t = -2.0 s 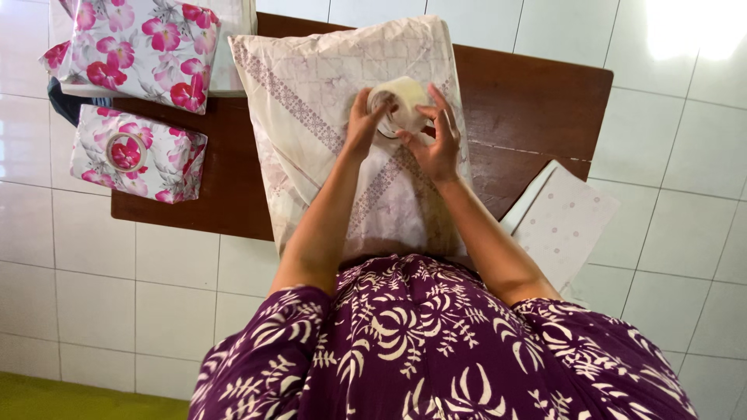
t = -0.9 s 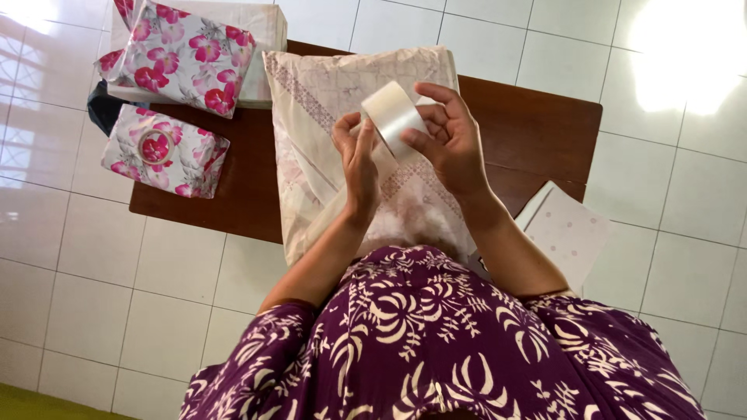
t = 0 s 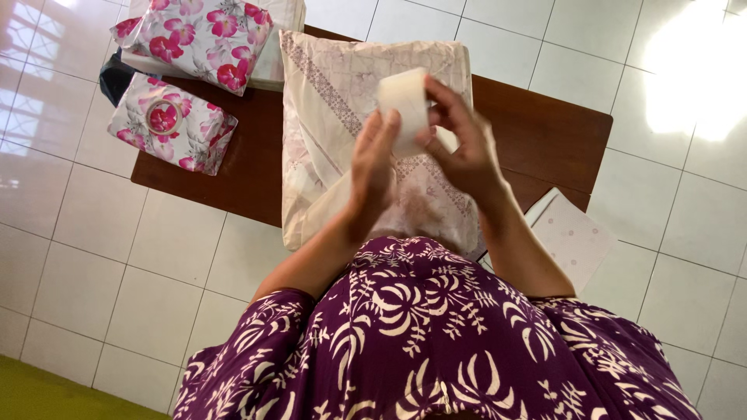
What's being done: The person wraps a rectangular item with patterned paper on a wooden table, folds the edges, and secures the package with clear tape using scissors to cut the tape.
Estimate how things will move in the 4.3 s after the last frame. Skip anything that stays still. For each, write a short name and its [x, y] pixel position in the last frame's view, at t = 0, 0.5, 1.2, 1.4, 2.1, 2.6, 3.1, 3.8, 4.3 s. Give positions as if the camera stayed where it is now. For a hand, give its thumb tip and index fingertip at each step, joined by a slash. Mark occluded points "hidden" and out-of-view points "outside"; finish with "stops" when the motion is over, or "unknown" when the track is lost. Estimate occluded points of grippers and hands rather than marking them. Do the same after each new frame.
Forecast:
wide roll of clear packing tape: [404, 111] [404, 116] [415, 113] [412, 117] [406, 132] [421, 145] [407, 137] [403, 152] [425, 118]
left hand: [395, 117]/[410, 102] [399, 127]/[399, 97] [414, 148]/[404, 97] [400, 165]/[403, 118] [380, 161]/[393, 134] [382, 146]/[402, 131] [399, 126]/[394, 139] [380, 126]/[384, 134] [411, 155]/[398, 71]
right hand: [418, 134]/[432, 77] [408, 157]/[433, 94] [426, 128]/[432, 75] [433, 140]/[432, 80] [427, 117]/[426, 95] [470, 136]/[456, 149] [403, 151]/[411, 130] [430, 155]/[405, 133] [440, 172]/[435, 148]

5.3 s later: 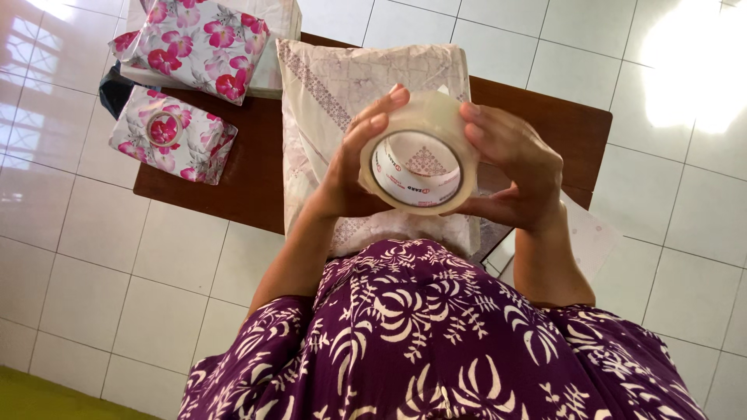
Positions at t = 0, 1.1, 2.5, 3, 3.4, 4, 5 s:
wide roll of clear packing tape: [419, 154] [410, 123] [429, 144] [432, 151] stops
left hand: [425, 198]/[385, 121] [382, 176]/[385, 71] [410, 136]/[415, 86] [432, 145]/[429, 95] [423, 147]/[429, 93] [424, 149]/[425, 101] [421, 154]/[419, 103]
right hand: [436, 203]/[466, 128] [415, 178]/[448, 85] [439, 177]/[459, 139] [421, 190]/[424, 140] [449, 205]/[456, 144] [436, 174]/[454, 149] [441, 167]/[455, 148]

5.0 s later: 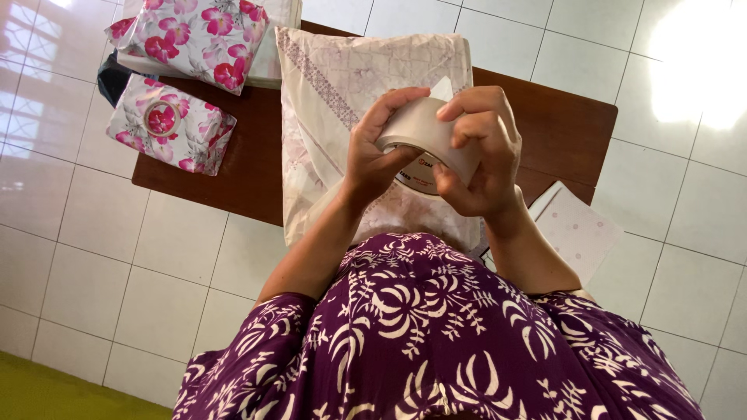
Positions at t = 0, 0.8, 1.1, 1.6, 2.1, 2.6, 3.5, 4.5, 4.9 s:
wide roll of clear packing tape: [428, 145] [459, 100] [432, 98] [424, 94] [436, 107] [429, 103] [430, 100] [428, 89] [427, 92]
left hand: [421, 147]/[420, 94] [404, 111]/[431, 123] [400, 98]/[444, 79] [393, 96]/[435, 75] [406, 116]/[451, 107] [428, 134]/[430, 110] [428, 128]/[427, 94] [418, 115]/[424, 88] [425, 126]/[426, 81]
right hand: [441, 161]/[456, 142] [472, 120]/[484, 89] [470, 117]/[449, 89] [437, 128]/[444, 108] [442, 134]/[460, 130] [468, 97]/[451, 112] [462, 125]/[448, 109] [447, 131]/[444, 115] [446, 121]/[448, 105]

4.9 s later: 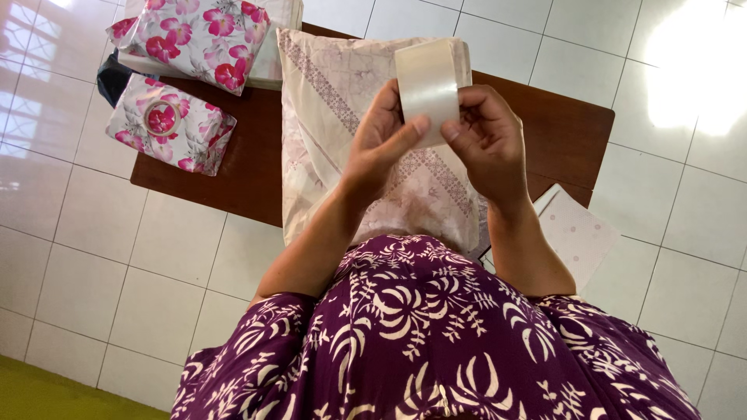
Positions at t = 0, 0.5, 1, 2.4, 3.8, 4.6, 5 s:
wide roll of clear packing tape: [427, 93] [440, 95] [441, 98] [433, 99] [435, 106] [445, 160] [445, 166]
left hand: [425, 126]/[427, 83] [439, 141]/[442, 101] [438, 149]/[442, 116] [424, 132]/[433, 104] [412, 107]/[429, 106] [430, 142]/[454, 138] [434, 125]/[452, 142]
right hand: [446, 122]/[448, 107] [470, 107]/[460, 114] [455, 138]/[459, 118] [455, 105]/[436, 94] [455, 125]/[466, 93] [448, 188]/[446, 145] [459, 180]/[462, 158]

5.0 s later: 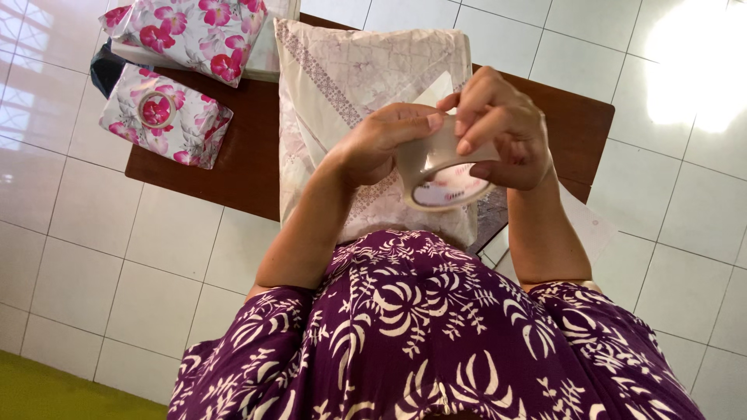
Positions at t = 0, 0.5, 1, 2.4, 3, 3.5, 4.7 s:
wide roll of clear packing tape: [446, 161] [440, 172] [430, 114] [435, 104] [432, 108] [432, 103] [392, 71]
left hand: [435, 118]/[454, 136] [436, 120]/[447, 144] [411, 89]/[434, 99] [465, 151]/[455, 111] [463, 155]/[450, 116] [463, 152]/[449, 112] [423, 104]/[400, 75]
right hand: [460, 175]/[464, 153] [455, 177]/[456, 164] [454, 119]/[453, 97] [494, 100]/[485, 85] [493, 102]/[482, 97] [495, 102]/[487, 92] [444, 88]/[443, 91]

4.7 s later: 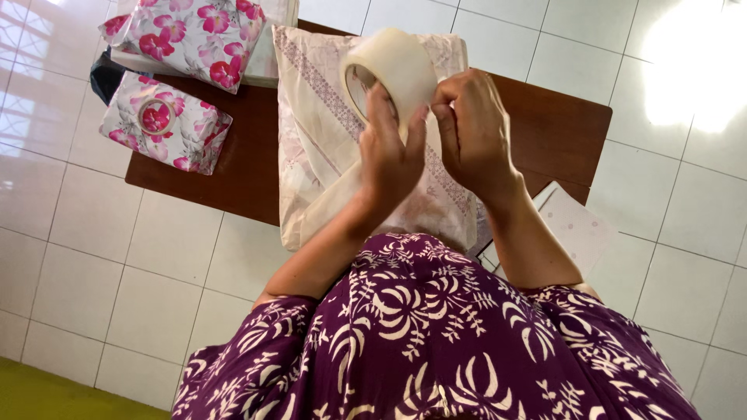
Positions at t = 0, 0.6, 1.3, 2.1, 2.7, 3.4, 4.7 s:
wide roll of clear packing tape: [389, 76] [399, 85] [394, 79] [393, 61] [400, 55] [407, 71] [349, 49]
left hand: [420, 108]/[397, 80] [410, 100]/[398, 67] [426, 112]/[401, 72] [420, 104]/[387, 50] [420, 110]/[379, 54] [377, 87]/[400, 43] [299, 51]/[321, 22]
right hand: [441, 92]/[440, 95] [443, 96]/[467, 84] [438, 88]/[441, 92] [437, 90]/[438, 94] [424, 98]/[422, 105] [406, 128]/[412, 131] [461, 147]/[453, 130]

